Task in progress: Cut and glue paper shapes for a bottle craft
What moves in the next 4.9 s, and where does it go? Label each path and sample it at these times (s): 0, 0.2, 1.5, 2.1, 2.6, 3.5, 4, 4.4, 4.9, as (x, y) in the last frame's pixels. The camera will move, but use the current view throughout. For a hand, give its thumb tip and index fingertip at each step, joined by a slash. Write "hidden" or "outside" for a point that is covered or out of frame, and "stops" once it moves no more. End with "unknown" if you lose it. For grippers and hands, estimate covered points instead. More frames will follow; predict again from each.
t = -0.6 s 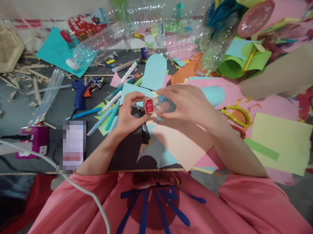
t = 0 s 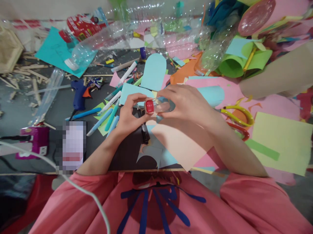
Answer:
left hand: (152, 114)/(146, 98) (152, 114)/(146, 98) (147, 102)/(148, 103) (147, 106)/(146, 109) (144, 104)/(148, 107) (148, 112)/(143, 116) (147, 111)/(146, 111) (146, 110)/(145, 113) (146, 105)/(141, 116)
right hand: (157, 111)/(157, 100) (156, 111)/(158, 100) (158, 111)/(157, 101) (153, 118)/(152, 104) (155, 115)/(153, 104) (156, 108)/(158, 100) (158, 107)/(158, 99) (158, 107)/(157, 99) (156, 109)/(157, 101)

